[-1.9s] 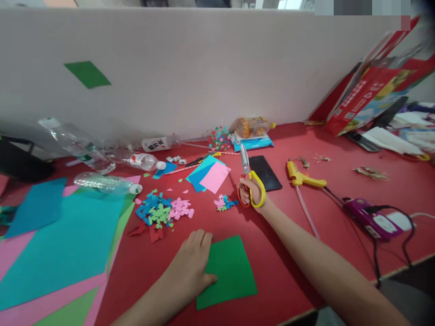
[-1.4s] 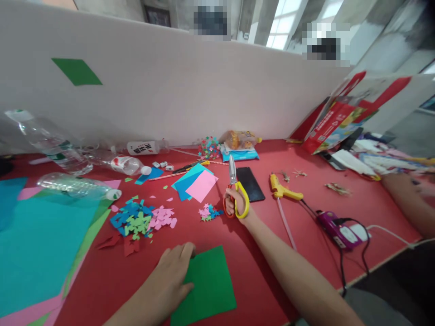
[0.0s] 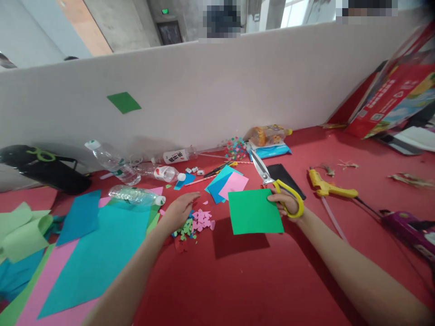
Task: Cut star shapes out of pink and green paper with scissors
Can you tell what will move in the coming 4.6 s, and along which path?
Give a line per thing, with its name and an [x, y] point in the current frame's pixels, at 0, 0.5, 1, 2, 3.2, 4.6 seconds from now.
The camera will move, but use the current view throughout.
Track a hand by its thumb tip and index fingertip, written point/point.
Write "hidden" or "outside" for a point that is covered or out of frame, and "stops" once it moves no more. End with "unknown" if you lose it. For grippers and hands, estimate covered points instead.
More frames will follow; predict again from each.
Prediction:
yellow-handled scissors: [273, 184] [271, 185] [270, 188] [271, 186] [270, 185] [260, 205]
green paper sheet: [256, 212] [253, 213] [252, 217] [251, 217] [247, 217] [222, 164]
pile of blue, green and pink paper scraps: [190, 224] [190, 224] [187, 227] [184, 237] [170, 244] [170, 244]
left hand: [193, 206]/[203, 201] [179, 189]/[176, 182] [180, 211]/[183, 209] [202, 226]/[206, 222] [222, 212]/[225, 209] [225, 177]/[221, 178]
right hand: [266, 199]/[273, 199] [264, 199]/[273, 202] [261, 203]/[270, 204] [263, 202]/[275, 206] [257, 196]/[255, 201] [254, 209]/[262, 221]

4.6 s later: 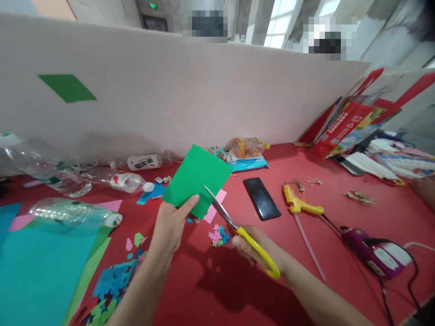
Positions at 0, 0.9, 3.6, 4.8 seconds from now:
green paper sheet: [197, 180] [213, 190] [221, 245] [195, 217]
left hand: [200, 195]/[196, 196] [217, 203]/[212, 207] [235, 229]/[234, 230] [204, 202]/[200, 196]
right hand: [231, 238]/[239, 248] [232, 228]/[236, 245] unknown

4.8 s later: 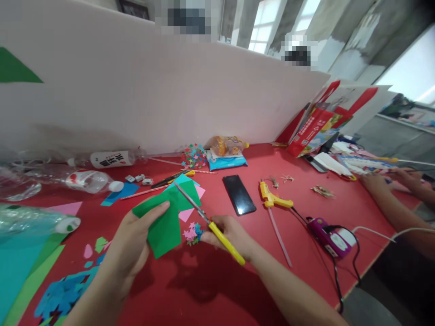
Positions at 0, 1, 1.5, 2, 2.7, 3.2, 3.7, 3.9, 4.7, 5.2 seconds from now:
yellow-handled scissors: [210, 224] [207, 240] [205, 242] [205, 245] [205, 244] [205, 245] [204, 242] stops
green paper sheet: [163, 220] [157, 226] [156, 228] [157, 230] [154, 231] [157, 232] [151, 235] [151, 243] [172, 239] [162, 248]
left hand: [174, 203]/[171, 197] [167, 205]/[169, 200] [166, 205]/[168, 203] [166, 205]/[169, 202] [164, 206]/[166, 204] [165, 207]/[167, 206] [161, 206]/[165, 207] [150, 203]/[153, 200] [162, 206]/[159, 220] [157, 205]/[148, 225]
right hand: [195, 239]/[213, 241] [198, 253]/[211, 262] [195, 249]/[210, 264] [194, 254]/[210, 266] [193, 253]/[209, 265] [193, 254]/[211, 264] [194, 251]/[206, 262] [195, 251]/[206, 259] [191, 255]/[206, 260] [190, 256]/[209, 258]

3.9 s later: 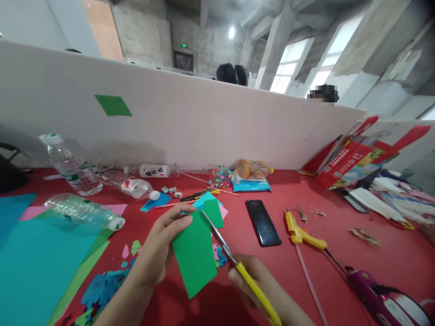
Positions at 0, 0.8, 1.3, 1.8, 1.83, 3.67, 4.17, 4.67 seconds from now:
yellow-handled scissors: [235, 263] [236, 260] [235, 262] [237, 263] [237, 263] [246, 279] [241, 263] [237, 260]
green paper sheet: [194, 251] [209, 252] [201, 257] [208, 253] [209, 252] [219, 247] [211, 248] [195, 225]
left hand: [197, 214]/[195, 211] [203, 218]/[198, 231] [200, 217]/[189, 233] [201, 216]/[197, 230] [202, 216]/[198, 231] [205, 220]/[198, 235] [202, 218]/[201, 224] [196, 216]/[197, 211]
right hand: [229, 269]/[234, 281] [221, 273]/[233, 283] [222, 274]/[236, 282] [224, 269]/[230, 286] [224, 269]/[230, 287] [217, 274]/[234, 290] [230, 264]/[231, 281] [228, 263]/[232, 280]

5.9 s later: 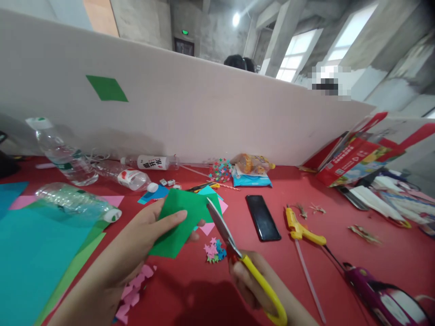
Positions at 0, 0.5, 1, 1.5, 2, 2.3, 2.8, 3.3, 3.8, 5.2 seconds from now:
yellow-handled scissors: [240, 254] [239, 254] [233, 266] [235, 268] [236, 267] [237, 267] [236, 266] [238, 263] [246, 247] [241, 253]
green paper sheet: [177, 222] [184, 205] [160, 213] [160, 212] [160, 213] [161, 212] [161, 211] [163, 208] [185, 196] [187, 225]
left hand: [190, 207]/[192, 204] [211, 225]/[205, 213] [189, 209]/[194, 225] [190, 210]/[195, 228] [194, 208]/[196, 224] [191, 209]/[195, 225] [190, 208]/[194, 225] [182, 207]/[183, 224] [170, 199]/[172, 181] [206, 216]/[205, 232]
right hand: [236, 261]/[237, 281] [233, 262]/[226, 283] [228, 279]/[229, 296] [233, 284]/[233, 298] [232, 280]/[228, 292] [232, 279]/[229, 286] [230, 276]/[234, 292] [237, 273]/[236, 289] [240, 255]/[247, 274] [240, 262]/[236, 282]

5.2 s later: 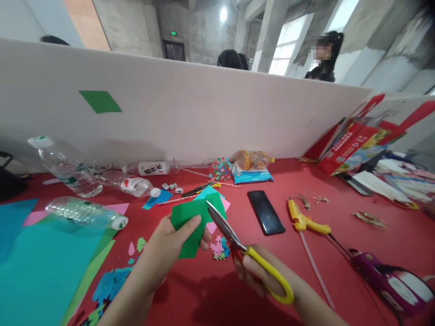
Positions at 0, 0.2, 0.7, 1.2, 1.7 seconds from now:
green paper sheet: [190, 226] [187, 231] [183, 236] [184, 235] [194, 228]
left hand: [207, 216]/[207, 232] [204, 218]/[201, 239] [201, 227]/[194, 247] [201, 222]/[198, 241] [210, 213]/[212, 225]
right hand: [244, 257]/[243, 276] [246, 259]/[250, 273] [248, 266]/[257, 272] [246, 262]/[251, 274] [237, 258]/[232, 281]

